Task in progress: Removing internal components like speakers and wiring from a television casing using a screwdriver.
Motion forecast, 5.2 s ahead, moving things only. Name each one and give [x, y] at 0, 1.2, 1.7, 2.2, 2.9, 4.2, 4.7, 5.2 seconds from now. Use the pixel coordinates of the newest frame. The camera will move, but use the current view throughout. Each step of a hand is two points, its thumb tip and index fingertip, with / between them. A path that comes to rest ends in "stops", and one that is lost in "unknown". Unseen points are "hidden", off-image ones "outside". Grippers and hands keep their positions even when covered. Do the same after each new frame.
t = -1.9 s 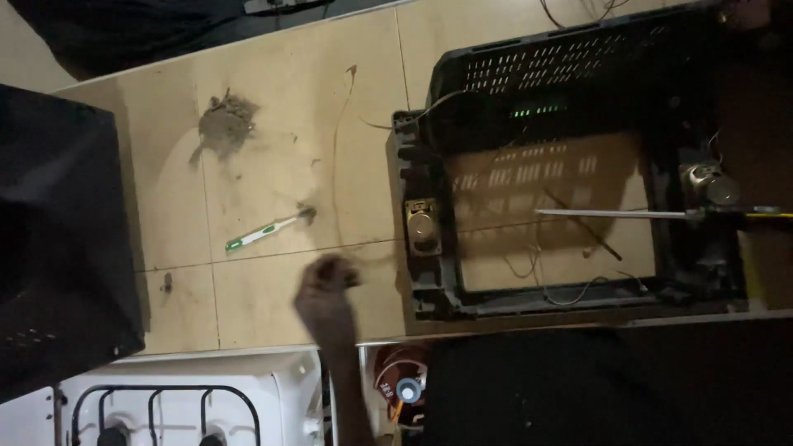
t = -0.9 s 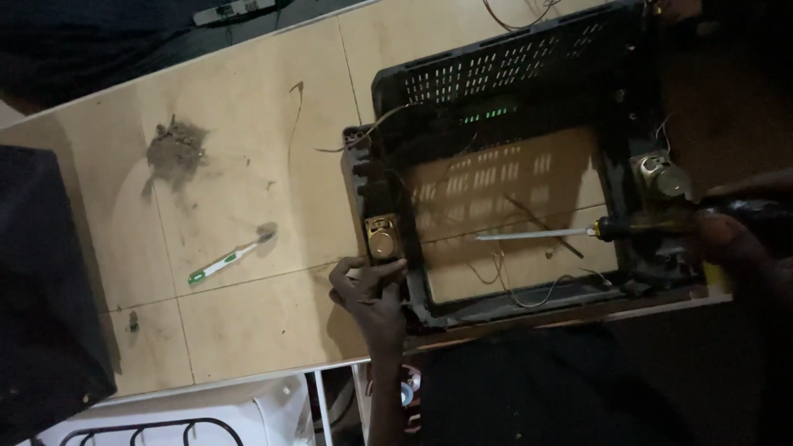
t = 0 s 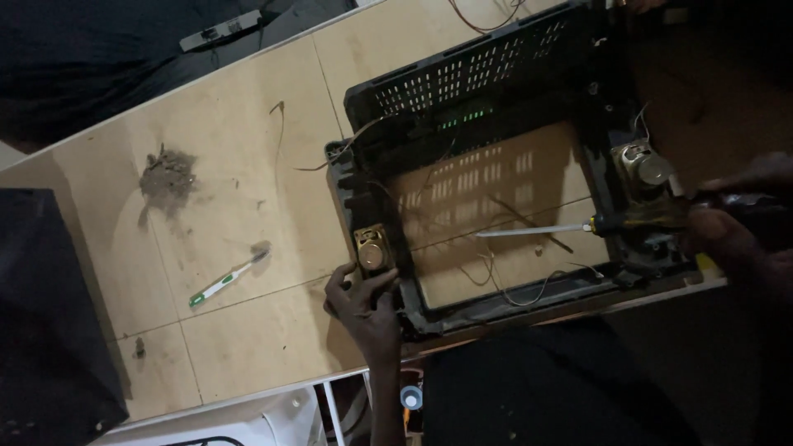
black and yellow screwdriver: [613, 224] [560, 259] [436, 275] [417, 272] [412, 269] [355, 280] [366, 298] [349, 284]
left hand: [393, 280]/[393, 271] [397, 277]/[388, 271] [395, 275]/[382, 274] [391, 276]/[381, 275] [392, 280]/[382, 278] [390, 281]/[381, 275] [390, 280]/[380, 276] [329, 305]/[336, 288]
right hand: [687, 204]/[677, 214] [609, 258]/[615, 227] [459, 287]/[476, 246] [438, 279]/[447, 243] [438, 278]/[434, 239] [371, 288]/[353, 257] [363, 322]/[370, 300] [293, 323]/[356, 271]

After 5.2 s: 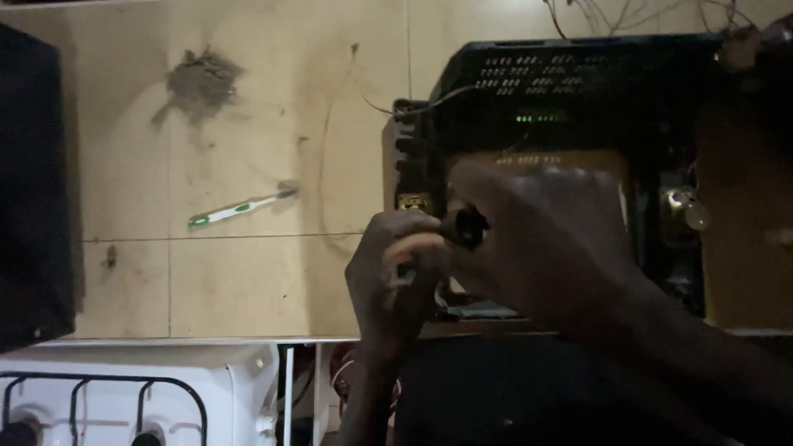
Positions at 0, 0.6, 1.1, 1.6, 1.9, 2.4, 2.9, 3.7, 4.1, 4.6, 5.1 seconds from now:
black and yellow screwdriver: [461, 229] [463, 249] [444, 248] [465, 245] [442, 241] [444, 241] [457, 237] [458, 238] [458, 238] [460, 228] [460, 253]
left hand: [434, 244]/[434, 232] [442, 262]/[457, 221] [446, 257]/[457, 241] [447, 259]/[442, 230] [424, 268]/[453, 234] [434, 257]/[442, 225] [455, 258]/[437, 227] [445, 254]/[457, 213] [437, 248]/[436, 213] [459, 264]/[450, 224] [428, 278]/[455, 253]
right hand: [395, 252]/[469, 219] [437, 281]/[451, 256] [451, 275]/[434, 250] [416, 277]/[494, 260] [462, 263]/[416, 245] [444, 292]/[426, 195] [437, 281]/[493, 248] [452, 270]/[457, 262] [424, 264]/[453, 221] [413, 258]/[470, 227] [462, 283]/[463, 263]

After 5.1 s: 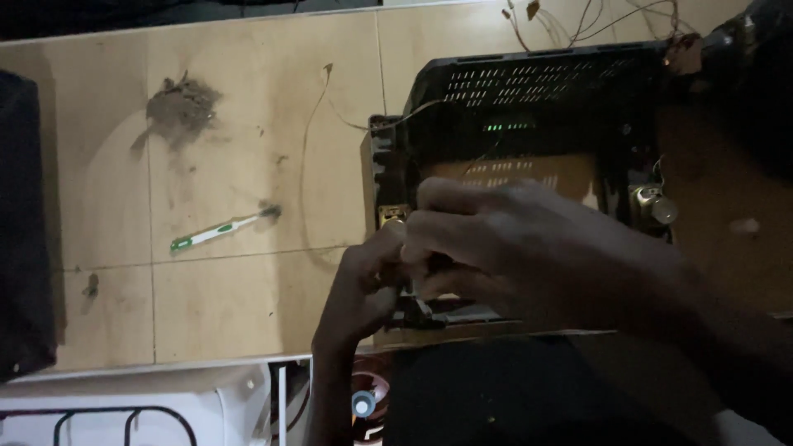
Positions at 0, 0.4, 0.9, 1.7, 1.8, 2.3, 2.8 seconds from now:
left hand: [401, 287]/[425, 261] [416, 264]/[412, 240] [434, 287]/[440, 229] [432, 284]/[436, 257] [425, 280]/[429, 264] [409, 264]/[419, 246] [406, 269]/[422, 246]
right hand: [427, 289]/[426, 269] [385, 291]/[450, 249] [402, 285]/[431, 235] [429, 292]/[410, 264] [433, 294]/[412, 267] [442, 287]/[374, 298] [436, 291]/[396, 273]

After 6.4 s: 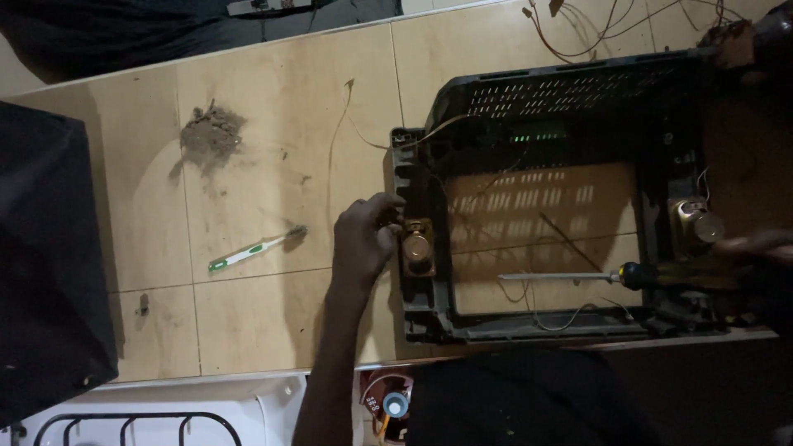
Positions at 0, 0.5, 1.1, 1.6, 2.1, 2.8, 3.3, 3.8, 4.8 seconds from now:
black and yellow screwdriver: hidden hidden [544, 204] [423, 177] [415, 179] [376, 164] [379, 188] [369, 188] [368, 186]
left hand: [396, 225]/[402, 208] [405, 224]/[406, 211] [383, 230]/[397, 208] [386, 222]/[381, 207] [387, 223]/[382, 207] [388, 211]/[371, 191] [378, 237]/[382, 172] [370, 234]/[367, 163] [383, 216]/[380, 168]

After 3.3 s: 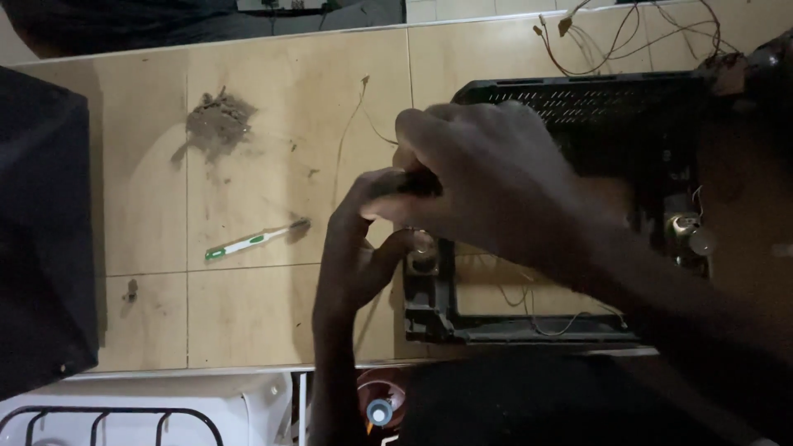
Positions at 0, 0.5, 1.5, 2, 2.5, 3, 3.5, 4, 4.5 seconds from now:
black and yellow screwdriver: [419, 183] [410, 182] [405, 181] [397, 180] [398, 189] [404, 200] [391, 200] [376, 202] [391, 203]
left hand: [421, 229]/[417, 170] [414, 225]/[403, 160] [416, 212]/[412, 167] [396, 202]/[380, 171] [392, 204]/[387, 165] [399, 213]/[393, 167] [402, 208]/[395, 178] [408, 206]/[387, 181] [407, 213]/[400, 174]
right hand: [383, 216]/[406, 175] [378, 203]/[404, 181] [384, 198]/[389, 181] [388, 207]/[377, 179] [395, 203]/[392, 186] [396, 224]/[398, 208] [392, 223]/[392, 204] [408, 232]/[363, 193] [383, 259]/[374, 162]

